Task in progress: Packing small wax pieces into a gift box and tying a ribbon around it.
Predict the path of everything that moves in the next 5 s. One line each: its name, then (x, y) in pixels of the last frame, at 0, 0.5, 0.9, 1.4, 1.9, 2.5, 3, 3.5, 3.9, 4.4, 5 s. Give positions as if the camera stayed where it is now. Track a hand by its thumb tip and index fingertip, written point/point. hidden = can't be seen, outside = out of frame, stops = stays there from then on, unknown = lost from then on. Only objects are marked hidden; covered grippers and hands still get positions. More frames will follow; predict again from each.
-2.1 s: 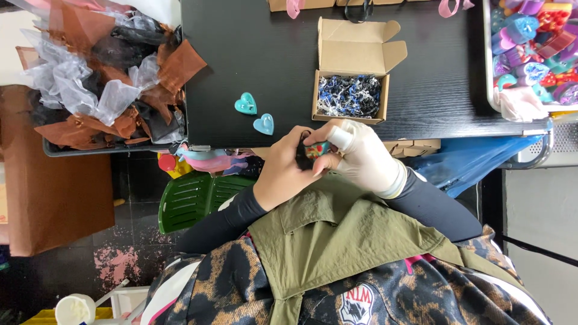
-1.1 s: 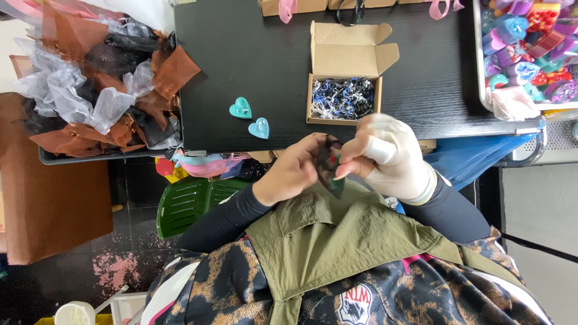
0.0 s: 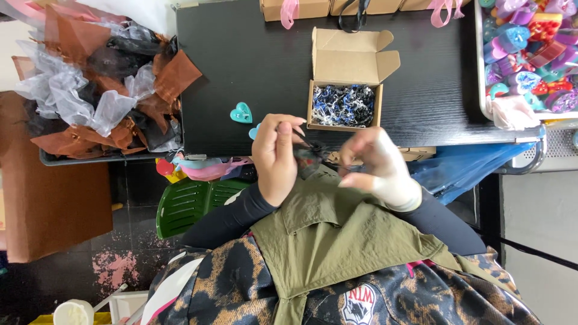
multicolored wax piece: (307, 165) (361, 122) (368, 120) (366, 126) (369, 115) (362, 119) stops
black organza pouch: (310, 162) (369, 121) (368, 110) (365, 118) (368, 111) (362, 114) stops
light blue wax heart: (254, 133) (254, 133) (254, 133) (254, 133) (261, 133) (268, 133) (332, 170) (347, 161) (339, 162) (347, 158) (347, 174)
white organza pouch: (140, 83) (140, 83) (140, 83) (140, 83) (140, 83) (140, 83) (140, 83) (140, 83) (140, 83) (255, 101) (328, 162)
left hand: (287, 122)/(301, 124) (323, 131)/(321, 122) (320, 136)/(333, 127) (318, 136)/(334, 128) (308, 139)/(303, 118) (285, 144)/(265, 119) (338, 191)/(337, 156) (186, 87)/(159, 79) (171, 84)/(155, 95) (204, 130)/(233, 118) (314, 169)/(325, 159)
right hand: (346, 176)/(361, 156) (367, 133)/(385, 104) (365, 110)/(366, 91) (366, 116)/(376, 100) (359, 119)/(382, 90) (368, 150)/(375, 140) (345, 180)/(330, 139) (349, 177)/(342, 148) (342, 176)/(332, 147) (348, 174)/(340, 143) (341, 197)/(334, 158)

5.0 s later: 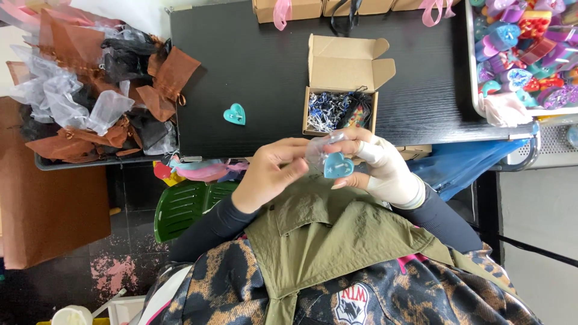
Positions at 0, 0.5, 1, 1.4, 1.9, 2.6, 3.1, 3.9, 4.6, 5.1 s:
light blue wax heart: (338, 166) (363, 153) (332, 161) (340, 159) (344, 159) (337, 161) (355, 171) (345, 186) (339, 162) (325, 158)
white organza pouch: (318, 155) (303, 153) (307, 147) (308, 161) (316, 168) (309, 172) (318, 182) (313, 171) (314, 155) (319, 164)
brown organza pouch: (175, 73) (175, 73) (175, 73) (175, 73) (161, 68) (161, 73) stops
left hand: (306, 163)/(318, 154) (291, 145)/(288, 154) (311, 167)/(292, 164) (283, 153)/(272, 135) (183, 75)/(178, 85) (312, 149)/(312, 135) (302, 159)/(300, 154) (315, 201)/(337, 174) (320, 167)/(311, 144) (332, 188)/(334, 150)
right hand: (334, 191)/(326, 153) (353, 179)/(351, 143) (331, 182)/(320, 152) (340, 179)/(334, 147) (344, 177)/(339, 147) (337, 182)/(330, 148) (360, 189)/(341, 158) (349, 210)/(336, 178) (332, 193)/(349, 146) (335, 176)/(344, 160)

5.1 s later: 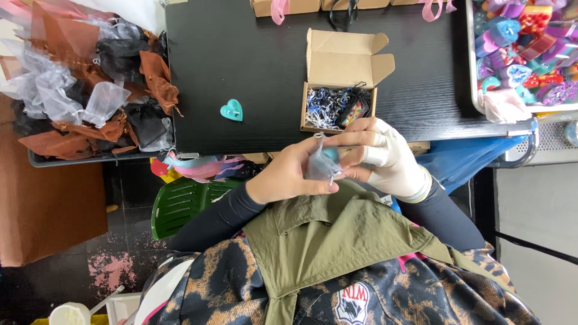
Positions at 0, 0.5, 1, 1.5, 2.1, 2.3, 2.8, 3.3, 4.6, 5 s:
light blue wax heart: (328, 157) (316, 173) (301, 165) (324, 162) (348, 101) (346, 105) (345, 112) (341, 106) (338, 102) (338, 102)
teal wax heart: (232, 110) (232, 110) (232, 110) (232, 110) (232, 110) (232, 110) (232, 110) (232, 110) (340, 140) (336, 129)
white organza pouch: (322, 163) (321, 168) (307, 160) (331, 160) (351, 95) (343, 101) (345, 103) (338, 105) (335, 98) (335, 98)
white organza pouch: (105, 103) (105, 103) (105, 103) (105, 103) (105, 103) (105, 103) (105, 103) (105, 103) (105, 103) (100, 81)
left hand: (334, 188)/(336, 149) (316, 147)/(323, 158) (296, 124)/(303, 130) (312, 126)/(314, 128) (320, 134)/(332, 126) (314, 136)/(329, 128) (314, 136)/(328, 129) (302, 129)/(298, 112) (164, 96)/(148, 102) (137, 91)/(115, 87)
right hand: (337, 176)/(348, 160) (345, 168)/(347, 163) (330, 181)/(348, 170) (318, 182)/(325, 148) (348, 90)/(355, 76) (343, 105)/(339, 96) (346, 115)/(344, 108) (342, 117)/(338, 93) (338, 160)/(330, 124) (330, 149)/(323, 114)

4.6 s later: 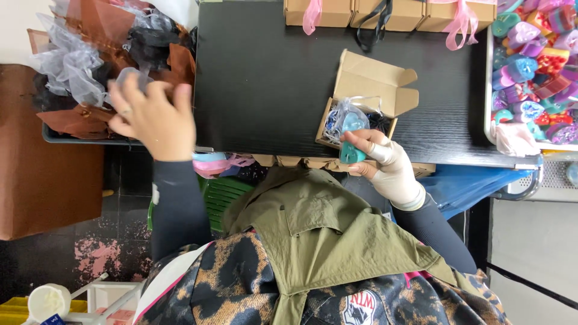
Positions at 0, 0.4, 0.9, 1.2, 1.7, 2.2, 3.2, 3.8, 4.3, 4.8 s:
teal wax heart: (351, 153) (347, 141) (363, 133) (353, 159) (337, 169) (342, 185) (370, 175) (341, 163) (324, 187) (320, 174)
white organza pouch: (129, 80) (130, 68) (149, 63) (284, 106) (332, 116) (334, 146) (341, 170) (340, 160) (334, 180) (332, 170)
left hand: (185, 89)/(169, 93) (160, 82)/(137, 75) (151, 74)/(133, 61) (269, 111)/(267, 104) (310, 125)/(322, 118) (290, 123)/(320, 105) (334, 181)/(340, 158) (351, 184)/(346, 161) (333, 152)/(340, 164) (326, 141)/(337, 137)
right hand: (347, 171)/(345, 135) (341, 159)/(339, 125) (352, 152)/(362, 113) (346, 178)/(357, 145) (328, 188)/(337, 158) (343, 198)/(336, 168) (359, 203)/(382, 163) (342, 201)/(354, 164) (348, 190)/(355, 183) (340, 186)/(346, 173)

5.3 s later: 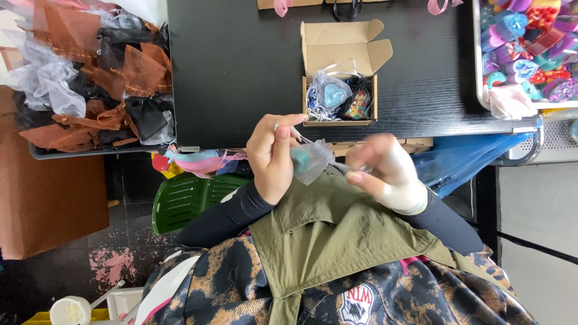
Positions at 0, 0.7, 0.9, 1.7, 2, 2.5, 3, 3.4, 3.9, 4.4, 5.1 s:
small cardboard gift box: (340, 81) (349, 86) (348, 86) (344, 87) (344, 87) (344, 87) (343, 87) (346, 95) (341, 117) (338, 128) (344, 130)
multicolored wax piece: (359, 104) (359, 104) (359, 104) (359, 104) (359, 104) (359, 104) (359, 104) (362, 116) hidden hidden hidden
black organza pouch: (358, 98) (358, 98) (358, 98) (358, 98) (358, 98) (358, 98) (358, 98) (362, 112) hidden hidden hidden
light blue wax heart: (334, 94) (334, 94) (334, 94) (334, 94) (334, 94) (334, 94) (334, 94) (348, 100) hidden hidden hidden
teal wax heart: (301, 161) (345, 110) (337, 110) hidden hidden hidden (323, 112) (321, 116) hidden hidden hidden
white organza pouch: (331, 91) (331, 91) (331, 91) (331, 91) (331, 91) (331, 91) (331, 91) (347, 94) hidden hidden hidden
white organza pouch: (312, 161) (353, 104) (338, 105) (320, 103) (318, 103) (328, 86) (324, 102) (323, 105) hidden hidden hidden
left hand: (286, 125)/(303, 120) (323, 127)/(322, 120) (325, 130)/(327, 122) (315, 131)/(314, 126) (308, 127)/(307, 118) (339, 119)/(343, 102) (327, 108)/(310, 85) (325, 113)/(282, 61) (328, 135)/(309, 70) (325, 148)/(314, 87) (329, 152)/(322, 114)
right hand: (352, 186)/(359, 164) (365, 110)/(360, 97) (357, 96)/(338, 95) (323, 116)/(317, 86) (321, 116)/(330, 64) (385, 84)/(394, 70) (382, 70)/(407, 36) (380, 98)/(388, 61) (351, 160)/(380, 78) (358, 166)/(376, 91) (369, 149)/(371, 100)

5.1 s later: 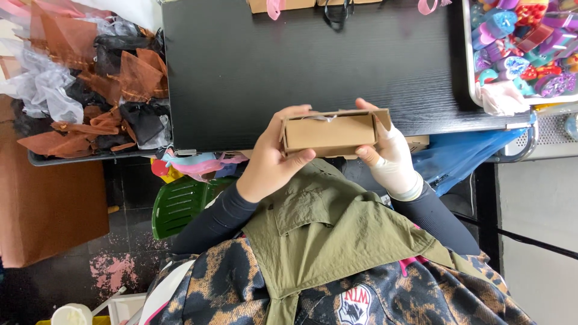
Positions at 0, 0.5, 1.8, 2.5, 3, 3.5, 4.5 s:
small cardboard gift box: (331, 132) (338, 144) (326, 136) (332, 141) (324, 146) (324, 117) (331, 80)
left hand: (317, 154)/(309, 117) (321, 162)/(308, 115) (303, 153)/(297, 117) (321, 159)/(281, 95) (308, 149)/(301, 126) (302, 144)/(313, 133) (159, 165)/(151, 170)
right hand: (356, 150)/(358, 102) (384, 114)/(367, 100) (340, 155)/(357, 111) (347, 155)/(393, 82) (344, 162)/(358, 118) (337, 144)/(321, 138) (338, 108)/(328, 97)

